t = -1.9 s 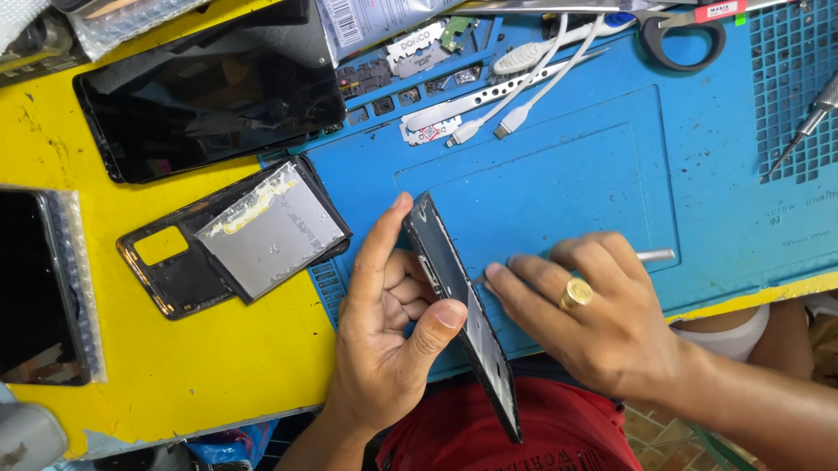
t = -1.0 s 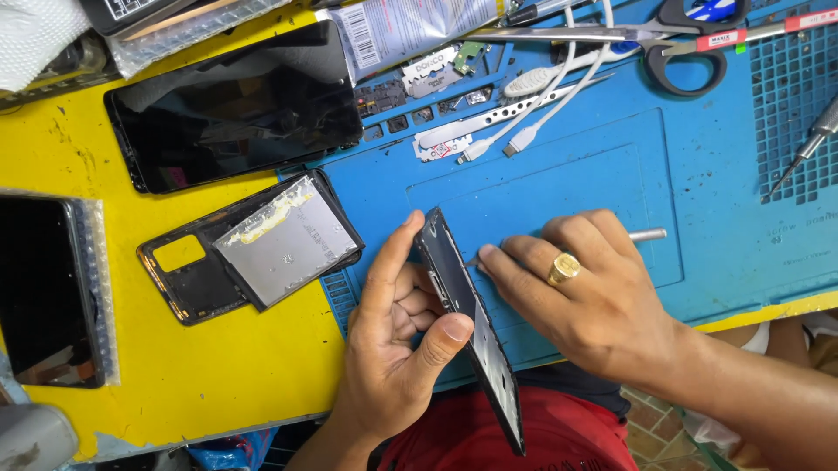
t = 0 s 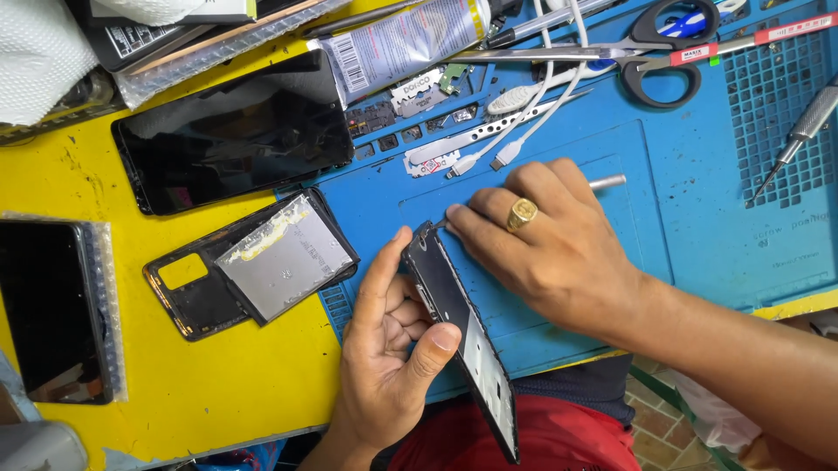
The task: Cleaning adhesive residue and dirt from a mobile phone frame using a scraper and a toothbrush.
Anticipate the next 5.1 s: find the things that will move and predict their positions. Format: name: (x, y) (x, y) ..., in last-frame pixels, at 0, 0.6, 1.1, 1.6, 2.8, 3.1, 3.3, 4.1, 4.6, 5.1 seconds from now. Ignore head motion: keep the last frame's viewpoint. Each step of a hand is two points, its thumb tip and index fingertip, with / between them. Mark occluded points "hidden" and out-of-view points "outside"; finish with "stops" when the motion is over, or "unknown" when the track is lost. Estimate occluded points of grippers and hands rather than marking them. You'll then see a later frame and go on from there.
black and silver phone frame: (462, 338) (454, 328) (458, 312) (461, 309) (462, 311) (464, 313) stops
silver scraper knife: (529, 203) (531, 209) (596, 350) (603, 345) (591, 324) (591, 324) (592, 320) (574, 283) (580, 296) (581, 299)
left hand: (449, 331)/(403, 236) (438, 311)/(379, 225) (447, 295)/(387, 203) (450, 295)/(387, 202) (454, 296)/(389, 203) (454, 298)/(391, 205) (454, 299)/(392, 204) (454, 301)/(392, 206) (463, 303)/(398, 205) (461, 306)/(397, 206)
right hand: (468, 227)/(454, 208) (459, 232)/(455, 212) (538, 374)/(532, 355) (546, 368)/(534, 347) (532, 350)/(521, 325) (529, 346)/(521, 325) (533, 345)/(520, 323) (514, 308)/(499, 282) (522, 325)/(503, 298) (526, 329)/(505, 301)

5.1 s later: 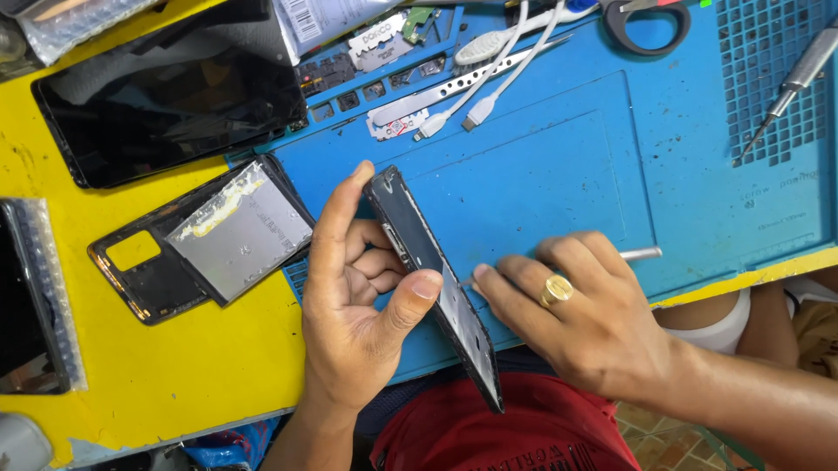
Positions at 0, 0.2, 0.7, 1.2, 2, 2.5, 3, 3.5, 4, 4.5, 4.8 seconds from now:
black and silver phone frame: (440, 288) (437, 287) (438, 288) (431, 283) (443, 293) (445, 331) (467, 367) (515, 306) (526, 305) stops
silver scraper knife: (560, 268) (570, 283) (572, 291) (583, 317) (580, 303) (553, 279) (620, 257) (579, 303) (580, 291) (572, 269) (570, 262)
left hand: (430, 278)/(361, 172) (428, 275)/(360, 172) (429, 274)/(358, 172) (419, 267)/(354, 170) (433, 283)/(362, 187) (453, 351)/(371, 259) (522, 427)/(480, 460) (546, 391)/(555, 376) (560, 402)/(574, 379) (557, 396)/(574, 372) (557, 397)/(572, 373)
right hand: (502, 302)/(482, 273) (511, 315)/(493, 289) (506, 319)/(499, 296) (530, 342)/(509, 324) (534, 332)/(502, 310) (502, 315)/(481, 287) (560, 263)/(554, 245) (525, 332)/(503, 303) (519, 316)/(506, 296) (510, 299)/(499, 276) (503, 282)/(496, 268)

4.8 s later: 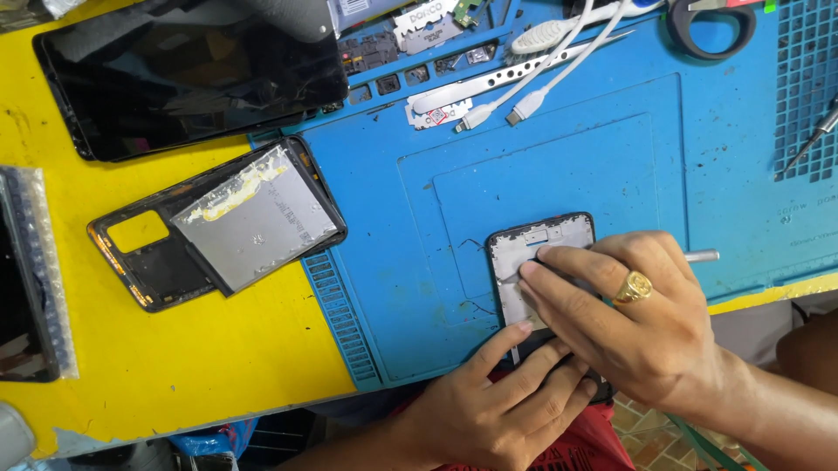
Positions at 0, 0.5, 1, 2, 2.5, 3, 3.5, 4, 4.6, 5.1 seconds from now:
black and silver phone frame: (549, 309) (548, 310) (547, 311) (549, 314) (551, 309) (550, 310) (548, 311) (557, 315) (577, 267) (564, 264)
silver scraper knife: (608, 267) (608, 263) (609, 265) (609, 245) (615, 298) (618, 269) (648, 254) (769, 272) (756, 289) (556, 282)
left hand: (582, 405)/(596, 380) (584, 400)/(599, 380) (590, 393)/(600, 381) (585, 401)/(595, 382) (588, 401)/(590, 386) (585, 404)/(590, 390) (594, 415)/(595, 393) (599, 343)/(612, 307) (565, 329)/(568, 214) (482, 355)/(447, 256)
right hand: (534, 285)/(527, 270) (531, 282)/(524, 266) (538, 291)/(527, 273) (523, 256)/(524, 242) (551, 325)/(536, 303) (573, 290)/(541, 257) (552, 264)/(568, 245) (730, 285)/(680, 236) (679, 279)/(666, 263) (501, 290)/(477, 269)

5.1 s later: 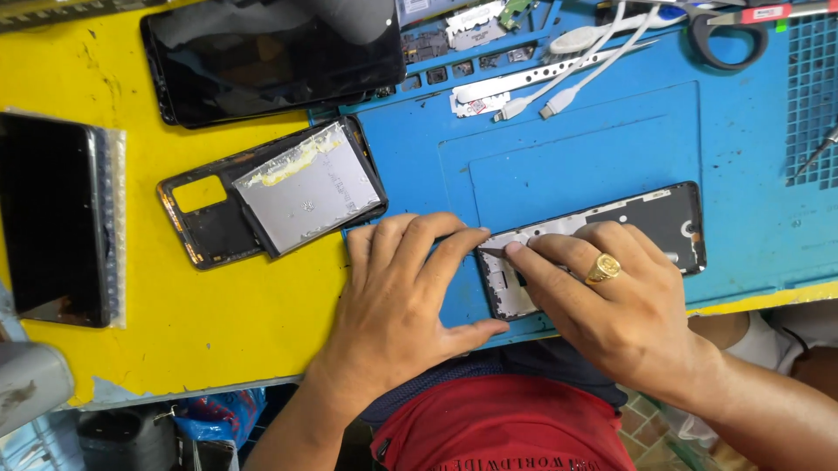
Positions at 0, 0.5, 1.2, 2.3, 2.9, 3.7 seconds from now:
black and silver phone frame: (589, 249) (586, 247) (588, 248) (606, 263) (631, 282) (354, 56)
silver scraper knife: (583, 260) (576, 262) (593, 295) (696, 200) (726, 172) (726, 172)
white and blue toothbrush: (631, 24) (631, 24) (631, 24) (631, 24) (631, 24) outside
left hand: (505, 333)/(482, 235) (497, 330)/(482, 237) (500, 323)/(482, 238) (513, 284)/(493, 234) (621, 302)/(592, 272) (375, 123)/(410, 23)
right hand: (531, 267)/(511, 245) (523, 262)/(507, 245) (545, 324)/(522, 300) (647, 248)/(615, 219) (830, 65)/outside (593, 1)/outside

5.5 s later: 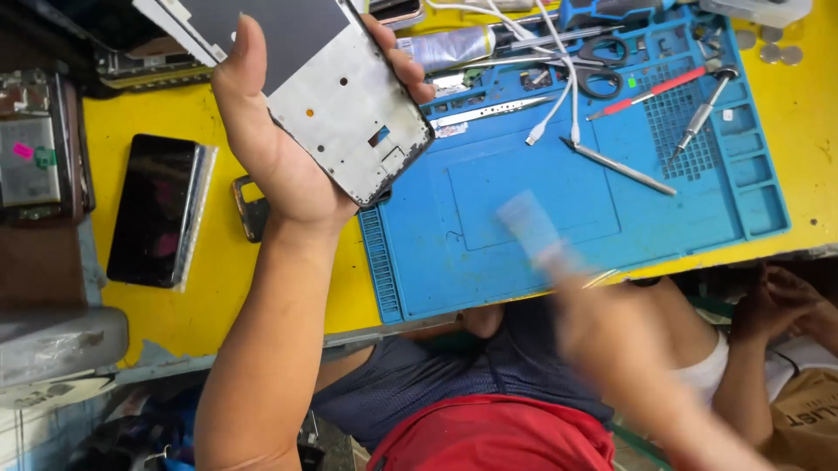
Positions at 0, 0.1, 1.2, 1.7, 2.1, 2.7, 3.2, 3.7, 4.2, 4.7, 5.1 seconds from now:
black and silver phone frame: (301, 72) (286, 79) (178, 128) (248, 143) (229, 165) (127, 243) (144, 229) (311, 177) (412, 189) (404, 188) (392, 184)
white and blue toothbrush: (566, 277) (457, 405) (503, 333) (508, 332) (494, 365) (432, 276) (406, 398) (448, 402) (525, 323) (561, 269) (542, 284)
left hand: (246, 34)/(381, 38) (223, 46)/(360, 45) (136, 137)/(281, 116) (165, 153)/(335, 134) (150, 183)/(309, 158) (39, 285)/(214, 210) (50, 265)/(228, 202) (241, 199)/(366, 153) (357, 210)/(457, 159) (348, 240)/(430, 147) (330, 244)/(419, 147)
right hand: (578, 313)/(561, 262) (513, 385)/(463, 333) (540, 370)/(491, 330) (565, 318)/(548, 269) (587, 340)/(575, 291) (460, 318)/(420, 269) (437, 392)/(381, 366) (465, 428)/(426, 392) (548, 340)/(515, 307) (580, 311)/(547, 274) (555, 325)/(520, 299)

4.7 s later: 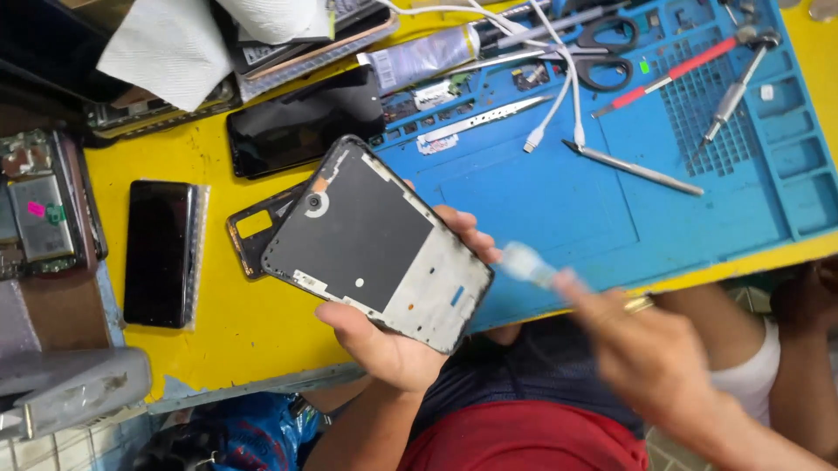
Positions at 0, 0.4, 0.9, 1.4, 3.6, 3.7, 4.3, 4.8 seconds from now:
black and silver phone frame: (381, 246) (370, 240) (373, 248) (349, 250) (389, 250) (390, 249) (441, 223) (438, 210)
silver scraper knife: (634, 169) (634, 169) (634, 169) (634, 169) (634, 169) (634, 169) (631, 189) (557, 242)
white and blue toothbrush: (576, 290) (556, 311) (588, 264) (552, 320) (665, 156) stops
left hand: (321, 317)/(409, 192) (308, 316)/(398, 192) (295, 301)/(404, 199) (292, 329)/(379, 186) (337, 257)/(423, 206) (342, 261)/(431, 215) (457, 240)/(394, 129) (448, 218)/(390, 131)
right hand: (602, 331)/(561, 295) (573, 349)/(533, 325) (601, 295)/(575, 259) (553, 340)/(529, 305) unknown

